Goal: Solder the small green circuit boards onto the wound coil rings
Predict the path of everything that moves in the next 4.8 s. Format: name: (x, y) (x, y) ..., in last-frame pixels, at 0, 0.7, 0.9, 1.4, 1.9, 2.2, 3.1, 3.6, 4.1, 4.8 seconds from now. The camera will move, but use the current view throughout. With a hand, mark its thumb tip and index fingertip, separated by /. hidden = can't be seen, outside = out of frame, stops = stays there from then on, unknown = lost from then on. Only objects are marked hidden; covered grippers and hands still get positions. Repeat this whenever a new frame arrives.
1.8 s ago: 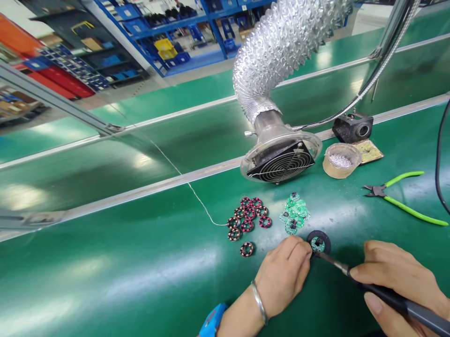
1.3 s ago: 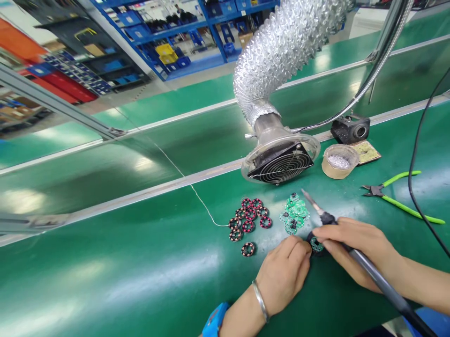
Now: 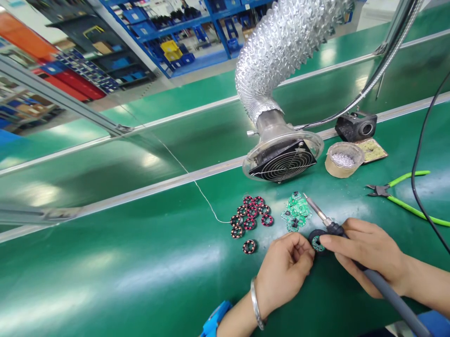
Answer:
soldering iron: (369, 271) (384, 280) (383, 279) (382, 263) (354, 258) (349, 256) (362, 277) (384, 291) (382, 289) (381, 281)
left hand: (310, 253)/(311, 261) (311, 252)/(311, 261) (311, 251)/(312, 261) (311, 253)/(311, 258) (323, 255)/(323, 241) (310, 252)/(310, 251) (309, 253)/(309, 265) stops
right hand: (344, 257)/(322, 243) (364, 279)/(345, 273) (363, 276)/(344, 271) (369, 263)/(346, 248) (328, 246)/(316, 237) (327, 245)/(313, 238) (340, 258)/(318, 251) (369, 280)/(349, 281) (362, 277)/(342, 277) (371, 276)/(354, 276)

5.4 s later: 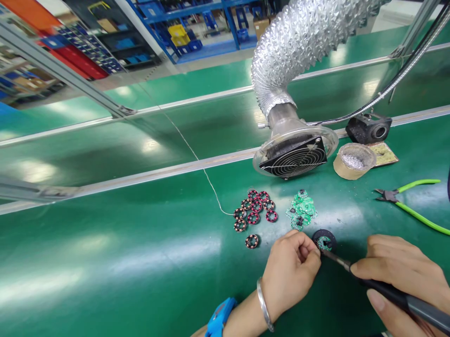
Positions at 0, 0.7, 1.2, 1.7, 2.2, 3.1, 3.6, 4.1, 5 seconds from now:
soldering iron: (394, 295) (394, 288) (393, 295) (393, 295) (391, 277) (360, 259) (365, 254) (367, 252) (362, 259)
left hand: (311, 253)/(315, 262) (311, 254)/(316, 263) (311, 254)/(316, 262) (311, 253)/(315, 263) (311, 254)/(315, 263) (317, 251)/(317, 247) (315, 253)/(323, 252) (316, 258)/(329, 252) (321, 255)/(328, 252)
right hand: (372, 280)/(353, 279) (390, 283)/(366, 279) (373, 281)/(354, 282) (373, 279)/(355, 278) (375, 269)/(354, 256) (333, 249)/(323, 243) (336, 248)/(326, 238) (338, 250)/(328, 238) (333, 249)/(324, 243)

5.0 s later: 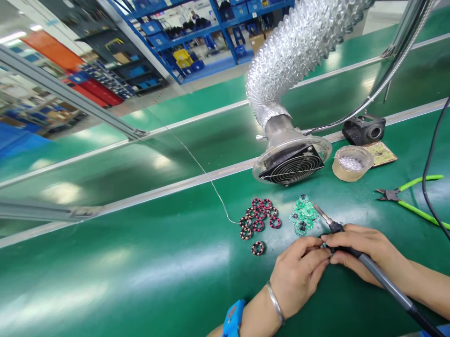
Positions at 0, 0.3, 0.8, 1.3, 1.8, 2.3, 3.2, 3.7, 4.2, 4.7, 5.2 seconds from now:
soldering iron: (366, 260) (362, 254) (357, 257) (361, 256) (365, 256) (366, 256) (373, 258) (353, 262) (372, 267) (366, 265) (363, 265)
coil ring with green circuit board: (326, 246) (327, 248) (250, 270) (245, 266) (241, 262) stops
wound coil ring: (259, 248) (259, 248) (259, 248) (272, 253) (324, 248) (326, 247) (327, 247) (326, 246) (327, 248) stops
small green circuit board: hidden hidden hidden hidden hidden hidden hidden (299, 231) (318, 235) (327, 253) (328, 253)
left hand: (325, 259)/(332, 255) (328, 258)/(332, 256) (249, 278)/(252, 277) (274, 260)/(270, 238) (329, 260)/(325, 246) (332, 258)/(333, 245) (313, 249)/(317, 261) (297, 234)/(298, 233) (321, 253)/(318, 230) (319, 257)/(324, 244) (317, 253)/(323, 256)
right hand: (337, 251)/(327, 246) (334, 253)/(325, 243) (336, 250)/(324, 245) (337, 245)/(327, 242) (346, 245)/(329, 242) (346, 242)/(333, 239) (346, 250)/(336, 242) (335, 252)/(323, 244) (346, 248)/(331, 244) (337, 260)/(328, 252) (337, 257)/(325, 251)

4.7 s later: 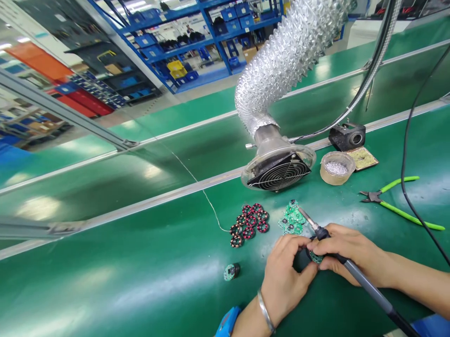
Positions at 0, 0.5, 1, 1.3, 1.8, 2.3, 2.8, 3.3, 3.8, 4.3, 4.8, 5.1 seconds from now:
soldering iron: (350, 266) (347, 265) (350, 265) (352, 274) (358, 257) (386, 264) (378, 294) (377, 293) (381, 289) (380, 252) (355, 280) (354, 284)
solder wire: (203, 191) (203, 191) (203, 191) (203, 191) (204, 193) (232, 169) (224, 183) (221, 183) (226, 181) (200, 192) stops
left hand: (309, 261)/(312, 248) (306, 257)/(311, 260) (308, 257)/(310, 261) (306, 256)/(310, 262) (219, 234)/(225, 232) (285, 259)/(295, 261) (297, 264)/(305, 263) (298, 263)/(307, 261) (296, 264)/(304, 262) (270, 245)/(275, 244) (306, 255)/(311, 258) (304, 257)/(309, 260)
right hand: (324, 262)/(315, 255) (324, 260)/(312, 255) (324, 259)/(311, 252) (328, 258)/(312, 259) (336, 247)/(321, 241) (366, 265)/(348, 240) (360, 286)/(345, 288) (362, 285)/(344, 287) (367, 286)/(350, 285) (359, 248)/(344, 234) (334, 266)/(316, 259) (336, 266)/(316, 259)

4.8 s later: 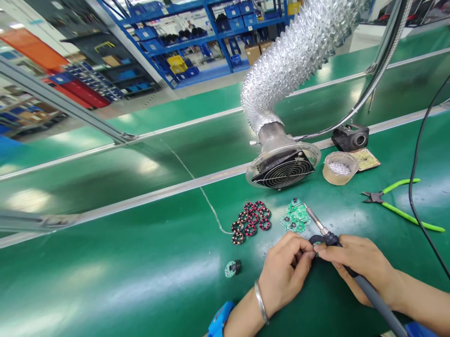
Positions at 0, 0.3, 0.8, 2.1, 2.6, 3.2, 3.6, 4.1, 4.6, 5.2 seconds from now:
soldering iron: (359, 278) (358, 281) (385, 291) (348, 263) (352, 270) (352, 274) (350, 276) (349, 276) (372, 268) (370, 272)
left hand: (308, 253)/(313, 256) (306, 255)/(312, 258) (307, 257)/(313, 257) (311, 259)/(316, 261) (313, 257)/(311, 267) (315, 260)/(312, 268) (314, 260)/(310, 268) (308, 258)/(310, 263) stops
right hand: (337, 264)/(319, 256) (339, 264)/(320, 257) (367, 285)/(350, 279) (327, 249)/(309, 245) (329, 255)/(311, 251) (330, 259)/(311, 253) (331, 262)/(311, 256) (331, 260)/(311, 256) (360, 268)/(342, 267) (356, 270)/(343, 272)

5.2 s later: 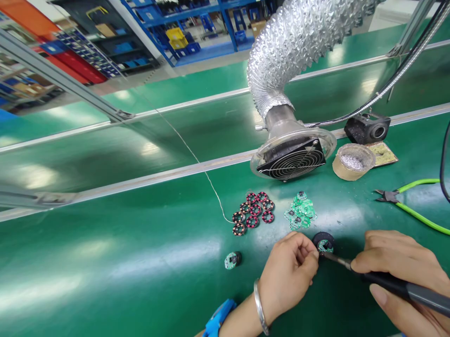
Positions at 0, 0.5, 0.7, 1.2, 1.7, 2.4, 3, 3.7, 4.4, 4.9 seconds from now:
soldering iron: (390, 283) (395, 274) (396, 256) (360, 267) (368, 282) (396, 288) (393, 291) (377, 273) (369, 264) (362, 262)
left hand: (313, 256)/(315, 262) (313, 255)/(315, 262) (319, 262)/(316, 254) (323, 261)/(320, 242) (317, 255)/(317, 263) (310, 259)/(315, 266) (311, 260)/(316, 266) (310, 261)/(316, 267) (319, 254)/(321, 254) (320, 260)/(331, 257)
right hand: (372, 277)/(358, 279) (391, 278)/(370, 272) (382, 259)/(364, 242) (334, 249)/(320, 243) (339, 261)/(324, 259) (378, 280)/(354, 268) (373, 283)/(355, 285) (345, 254)/(330, 245) (338, 254)/(326, 245) (334, 253)/(323, 244)

